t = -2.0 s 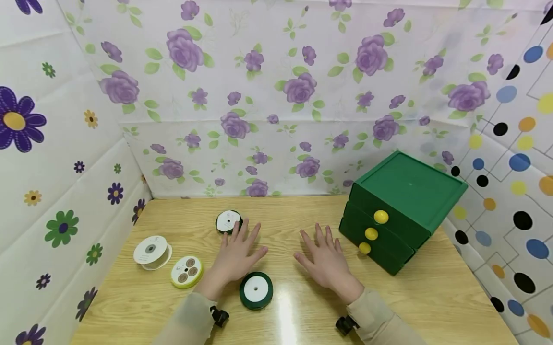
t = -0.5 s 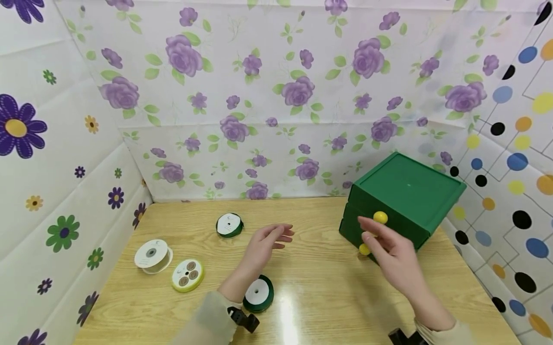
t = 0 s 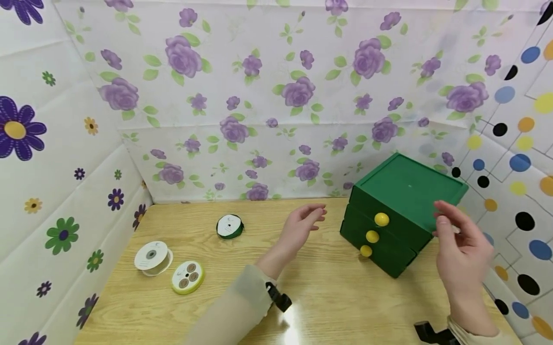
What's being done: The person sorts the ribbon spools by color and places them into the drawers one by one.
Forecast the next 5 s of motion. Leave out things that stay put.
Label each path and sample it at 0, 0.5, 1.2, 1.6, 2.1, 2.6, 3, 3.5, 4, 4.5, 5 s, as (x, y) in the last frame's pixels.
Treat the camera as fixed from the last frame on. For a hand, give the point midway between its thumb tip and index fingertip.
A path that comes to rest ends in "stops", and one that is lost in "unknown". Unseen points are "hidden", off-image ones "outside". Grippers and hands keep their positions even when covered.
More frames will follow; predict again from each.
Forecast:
green three-drawer cabinet: (400, 211) (400, 211) (395, 213) (365, 210) (336, 204) (324, 200) stops
green drawer with yellow knob: (387, 217) (387, 217) (383, 218) (361, 219) (334, 215) (325, 211) stops
left hand: (320, 206) (342, 184) (347, 189) (322, 194) (295, 194) (285, 193) (285, 194) (284, 194) (277, 199) (299, 216) (321, 215)
right hand: (431, 207) (439, 207) (430, 208) (399, 201) (368, 190) (354, 185) (354, 184) (351, 180) (352, 183) (349, 183) (347, 183)

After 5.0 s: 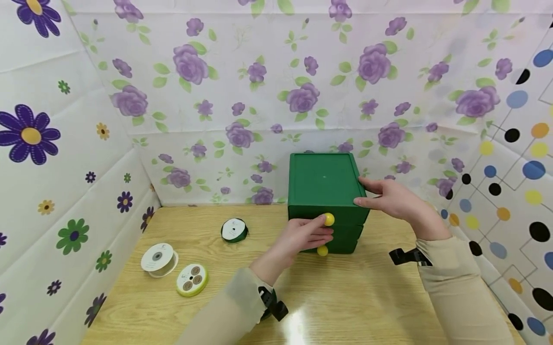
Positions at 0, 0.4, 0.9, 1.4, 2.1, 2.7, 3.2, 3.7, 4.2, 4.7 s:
green drawer with yellow knob: (328, 214) (328, 215) (329, 214) (328, 215) (331, 223) (334, 234) (334, 237) stops
left hand: (324, 220) (324, 219) (325, 219) (325, 219) (329, 237) (332, 257) (334, 261) (332, 277) (288, 294) (270, 293)

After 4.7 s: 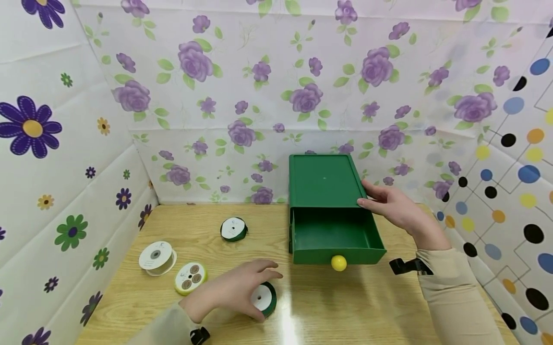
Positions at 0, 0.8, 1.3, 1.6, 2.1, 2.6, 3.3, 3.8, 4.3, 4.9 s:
dark green ribbon spool: (261, 299) (262, 300) (261, 299) (260, 299) (264, 278) (278, 253) (341, 219) (348, 229) (352, 234) (355, 241)
left hand: (271, 293) (263, 299) (263, 299) (262, 296) (265, 276) (276, 251) (339, 220) (345, 229) (349, 233) (350, 237)

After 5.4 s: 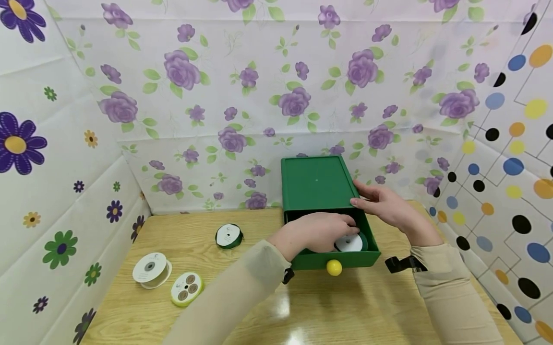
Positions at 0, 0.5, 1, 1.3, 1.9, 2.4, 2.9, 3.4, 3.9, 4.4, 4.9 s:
left hand: (344, 240) (345, 240) (348, 238) (351, 238) (338, 236) (320, 220) (294, 230) (268, 239) (243, 238) (229, 237) (228, 235)

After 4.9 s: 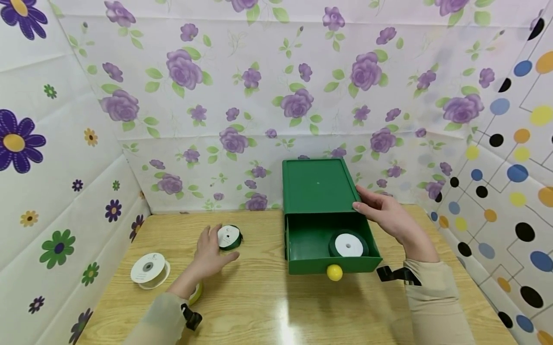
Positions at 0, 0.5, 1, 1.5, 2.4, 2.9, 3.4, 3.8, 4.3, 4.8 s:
green ribbon spool with wide white face: (228, 237) (228, 237) (230, 235) (230, 235) (230, 236) (235, 235) (245, 232) (248, 232) (271, 233) (293, 232)
left hand: (228, 236) (235, 234) (236, 227) (233, 231) (233, 232) (236, 228) (248, 223) (253, 224) (275, 226) (297, 227)

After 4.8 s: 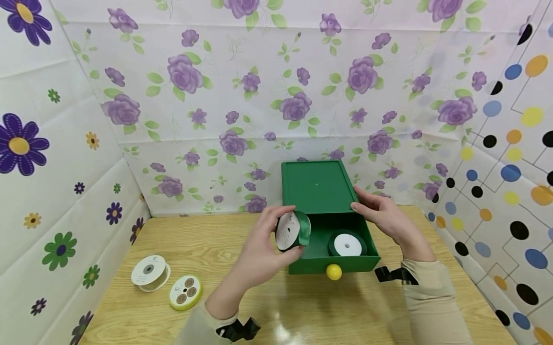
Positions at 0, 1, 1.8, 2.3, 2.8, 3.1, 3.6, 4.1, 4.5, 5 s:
green ribbon spool with wide white face: (292, 231) (310, 237) (313, 246) stops
left hand: (297, 227) (314, 236) (313, 247) (312, 247) (313, 246) (314, 246) (317, 237) (305, 232) (306, 259) (320, 288)

